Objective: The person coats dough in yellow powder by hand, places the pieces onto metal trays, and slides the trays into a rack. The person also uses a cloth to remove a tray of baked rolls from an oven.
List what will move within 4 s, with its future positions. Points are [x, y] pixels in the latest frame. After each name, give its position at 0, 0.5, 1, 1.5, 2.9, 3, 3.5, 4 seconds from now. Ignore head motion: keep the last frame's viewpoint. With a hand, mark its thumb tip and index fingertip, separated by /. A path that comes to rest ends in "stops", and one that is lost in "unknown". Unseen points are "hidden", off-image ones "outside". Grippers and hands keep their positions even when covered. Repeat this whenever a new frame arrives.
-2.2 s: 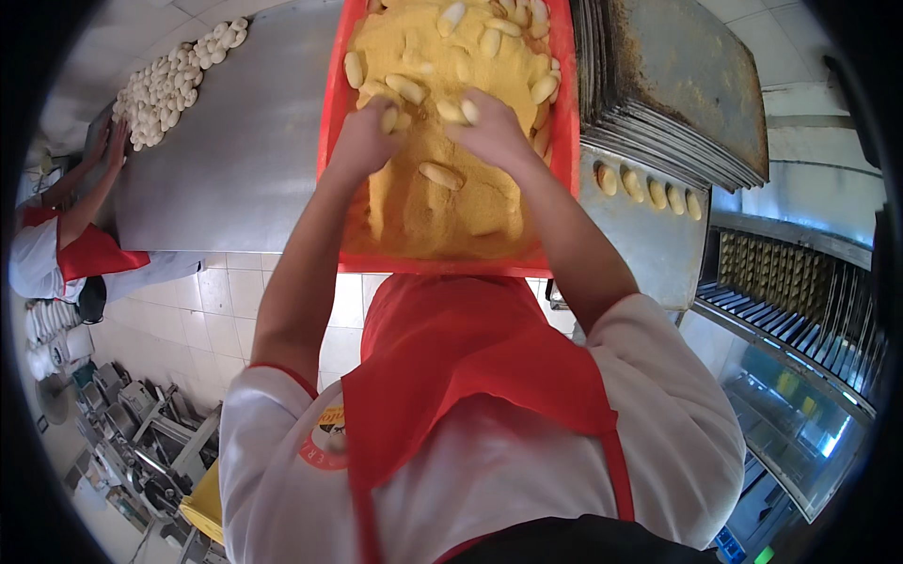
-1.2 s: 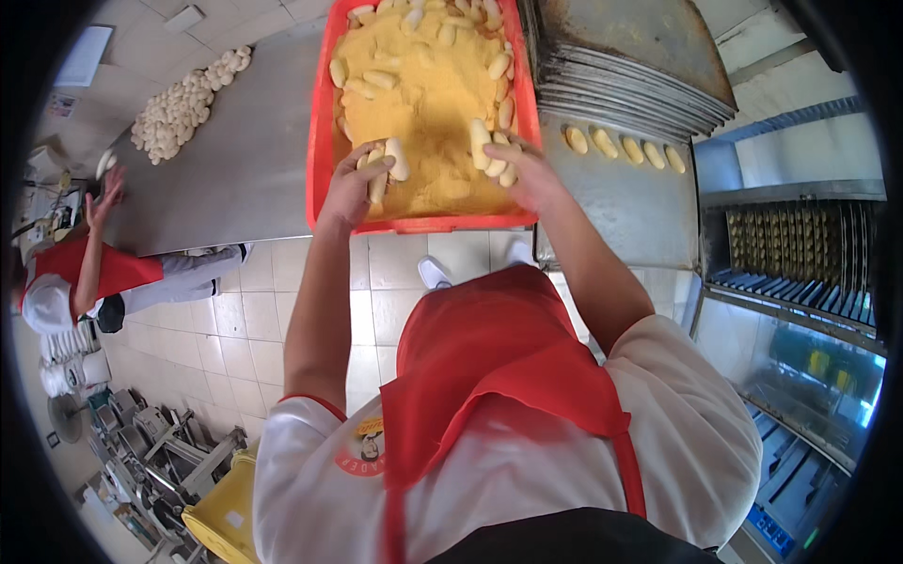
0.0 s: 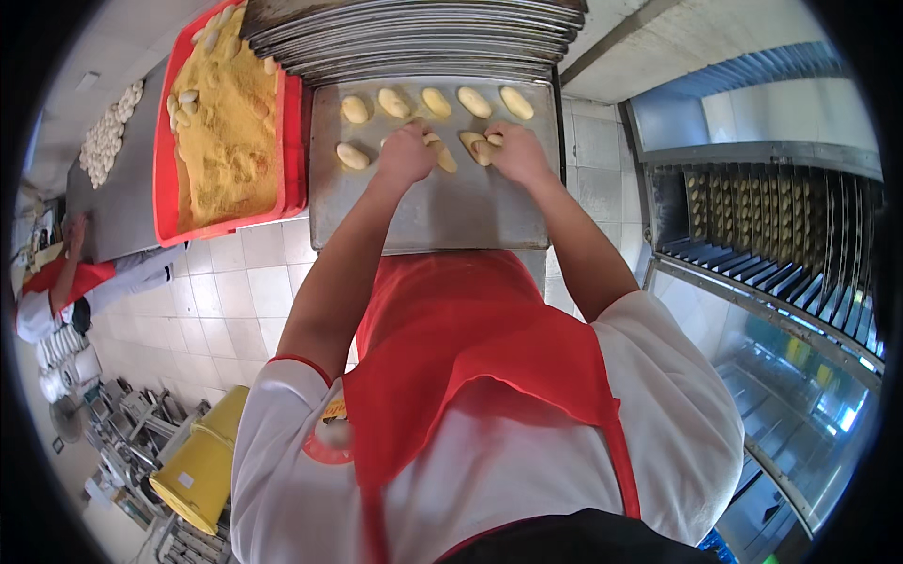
handful of coated dough pieces: [427, 148] [479, 149] hidden hidden hidden hidden hidden hidden
handful of coated dough pieces: [481, 145] [522, 145] [505, 138] [445, 103] hidden hidden hidden hidden
left hand: [442, 147]/[430, 131] [482, 156]/[479, 140] [201, 134]/[206, 120] [172, 209]/[175, 193] [185, 138]/[203, 129] [197, 127]/[213, 123] [212, 164]/[213, 142] [196, 153]/[193, 149]
right hand: [486, 150]/[491, 133] [516, 157]/[525, 140] [506, 150]/[503, 140] [434, 117]/[442, 100] [258, 136]/[295, 113] [230, 125]/[270, 99] [229, 159]/[243, 125] [230, 173]/[238, 159]

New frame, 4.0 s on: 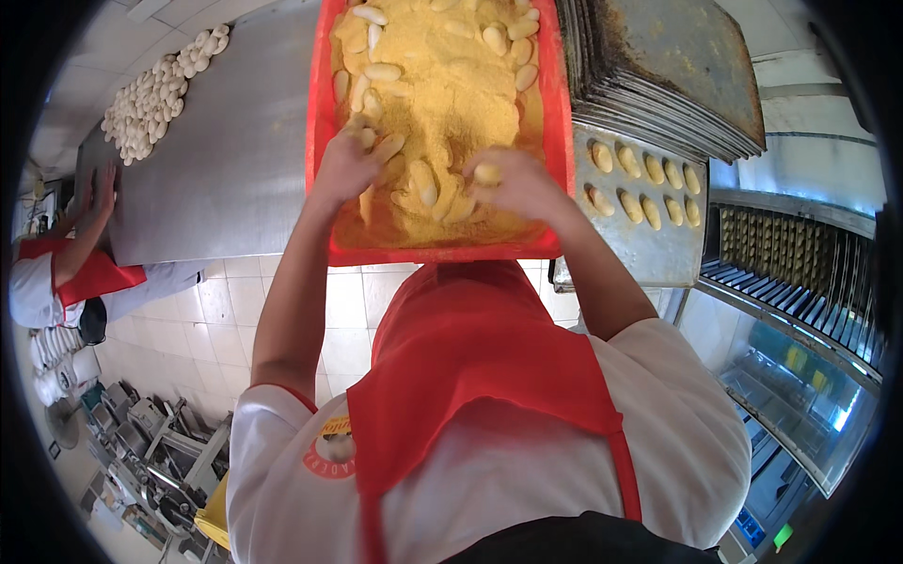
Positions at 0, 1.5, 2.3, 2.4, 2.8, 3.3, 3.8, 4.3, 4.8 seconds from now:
handful of coated dough pieces: [370, 140] [567, 261] [637, 248] [630, 245] [651, 247] hidden hidden hidden hidden
handful of coated dough pieces: [488, 175] [655, 232] [670, 244] [662, 247] [676, 242] [676, 243] [686, 249] stops
left hand: [396, 143]/[378, 135] [578, 252]/[570, 238] [641, 251]/[637, 238] [633, 250]/[629, 233] [656, 252]/[651, 235] [608, 211]/[590, 191] [545, 285]/[526, 271] [547, 271]/[537, 258] [541, 258]/[532, 249]
right hand: [477, 188]/[478, 170] [647, 245]/[646, 223] [669, 254]/[673, 242] [662, 256]/[668, 245] [677, 251]/[681, 235] [677, 254]/[683, 239] [681, 263]/[688, 249] [638, 267]/[640, 245] [664, 233]/[670, 216]

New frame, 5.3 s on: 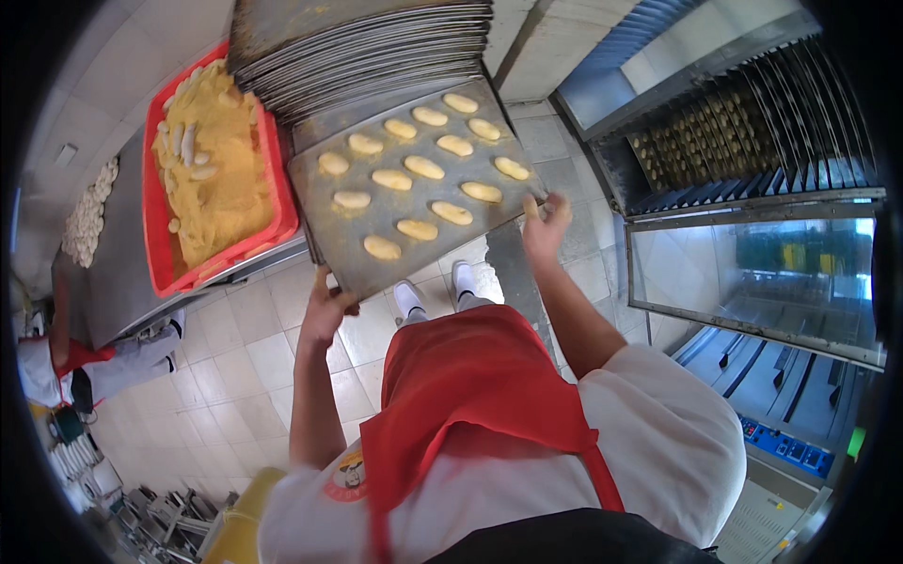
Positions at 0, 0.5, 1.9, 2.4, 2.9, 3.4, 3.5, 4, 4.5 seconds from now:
metal baking tray for dough: [419, 180] [534, 192] [596, 182] [611, 170] [649, 170] hidden hidden hidden hidden
left hand: [353, 295]/[340, 268] [474, 327]/[448, 297] [544, 168]/[548, 161] [560, 154]/[558, 141] [544, 197]/[540, 191] [583, 206]/[577, 200] [582, 209]/[576, 203] [362, 133]/[348, 119] [146, 209]/[159, 205]
right hand: [518, 197]/[535, 190] [589, 215]/[585, 205] [577, 221]/[575, 223] [597, 195]/[595, 197] [606, 186]/[605, 185] [611, 266]/[610, 267] [614, 241]/[613, 240] [496, 100]/[491, 93] [223, 187]/[234, 167]

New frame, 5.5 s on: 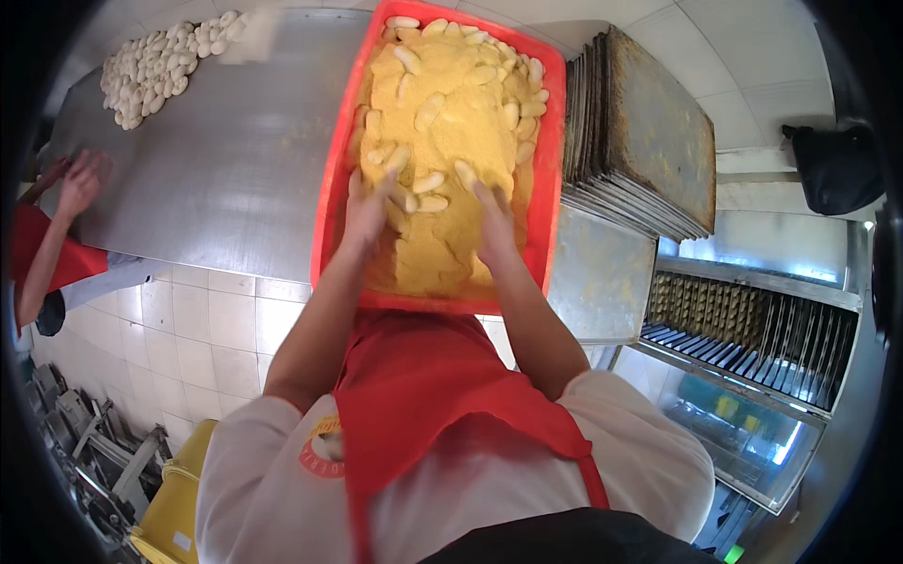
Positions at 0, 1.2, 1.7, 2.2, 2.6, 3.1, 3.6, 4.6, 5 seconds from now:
handful of coated dough pieces: hidden [360, 168] [382, 221] [572, 226] [586, 236] [594, 239] [591, 237] hidden hidden
handful of coated dough pieces: hidden [494, 248] [545, 260] [592, 231] [628, 247] [635, 251] [632, 251] hidden hidden
left hand: [395, 176]/[370, 166] [390, 170]/[381, 149] [390, 226]/[389, 208] [577, 229]/[570, 221] [599, 231]/[586, 225] [599, 244]/[600, 231] [599, 239]/[594, 228] [432, 129]/[422, 100] [525, 257]/[500, 191]
right hand: [468, 186]/[486, 180] [486, 245]/[504, 234] [556, 257]/[541, 237] [590, 238]/[595, 225] [625, 247]/[622, 239] [628, 253]/[634, 243] [635, 251]/[638, 245] [492, 195]/[479, 148] [642, 290]/[619, 186]

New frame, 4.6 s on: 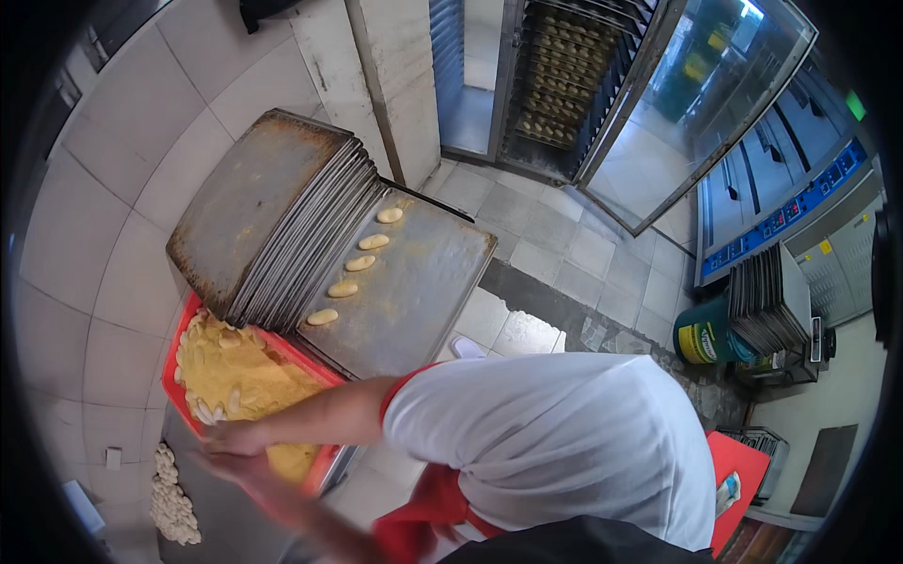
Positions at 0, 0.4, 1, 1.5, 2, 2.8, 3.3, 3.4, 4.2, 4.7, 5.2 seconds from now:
folded cloth with blue stripe: [728, 492] [728, 492] [728, 492] [728, 492] [810, 350] [641, 245] [642, 142] [640, 127] [628, 49] [615, 39] [650, 41]
metal-framed glass rack door: [691, 106] [691, 106] [691, 106] [691, 106] [691, 106] [681, 62] [548, 33] stops
steel oven door: [762, 158] [762, 158] [762, 158] [762, 158] [762, 158] [762, 158] [762, 158] [762, 158] hidden hidden [728, 138]
left hand: [187, 459]/[190, 438] [231, 457]/[217, 437] [658, 169]/[656, 172] [634, 320]/[619, 308] [769, 298]/[779, 278] [649, 238]/[639, 237] [650, 188]/[646, 191] [644, 175]/[640, 178] [624, 44]/[622, 45] [615, 34]/[613, 35] [656, 35]/[653, 36]
right hand: [209, 453]/[198, 437] [179, 464]/[159, 439] [665, 314]/[661, 284] [698, 510]/[692, 506] [797, 363]/[800, 356] [748, 151]/[738, 129] [753, 130]/[749, 131] [764, 130]/[760, 132] [733, 105]/[729, 107] [724, 119]/[721, 123] [712, 145]/[714, 146]

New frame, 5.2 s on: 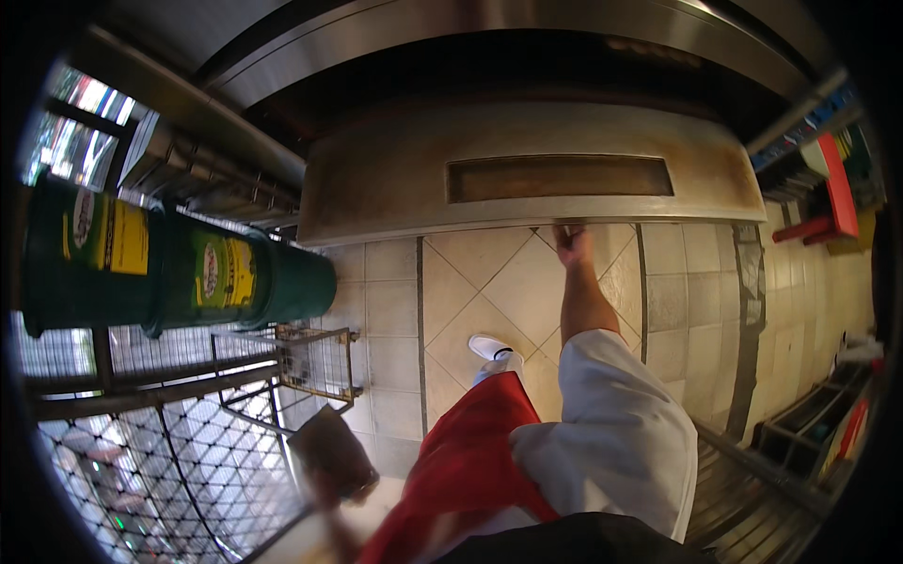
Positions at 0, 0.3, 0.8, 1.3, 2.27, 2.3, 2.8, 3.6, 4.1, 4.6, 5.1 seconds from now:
folded cloth with blue stripe: [333, 454] [377, 368] [481, 354] [590, 273] [768, 319] [767, 320] [757, 374] [588, 331] [657, 359] [683, 350] [693, 362]
cloth with blue print: hidden hidden hidden hidden [615, 59] [612, 59] [562, 109] hidden hidden hidden hidden
tray of baked rolls: hidden [649, 50] [649, 50] [649, 50] [669, 64] [669, 64] [646, 111] [637, 150] stops
left hand: [315, 459]/[309, 453] [347, 368]/[348, 363] [456, 341]/[487, 327] [578, 247]/[608, 247] [652, 74]/[638, 67] [648, 74]/[634, 66] [584, 117]/[580, 112] [616, 308]/[599, 296] [669, 326]/[651, 325] [678, 325]/[660, 335] [686, 339]/[666, 350]
right hand: [574, 220]/[567, 212] [486, 320]/[478, 305] [460, 361]/[461, 326] [623, 277]/[618, 255] [774, 309]/[772, 304] [775, 311]/[773, 306] [767, 350]/[770, 340] [660, 246]/[653, 237] [649, 166]/[640, 149] [635, 133]/[627, 118] [632, 134]/[630, 121]

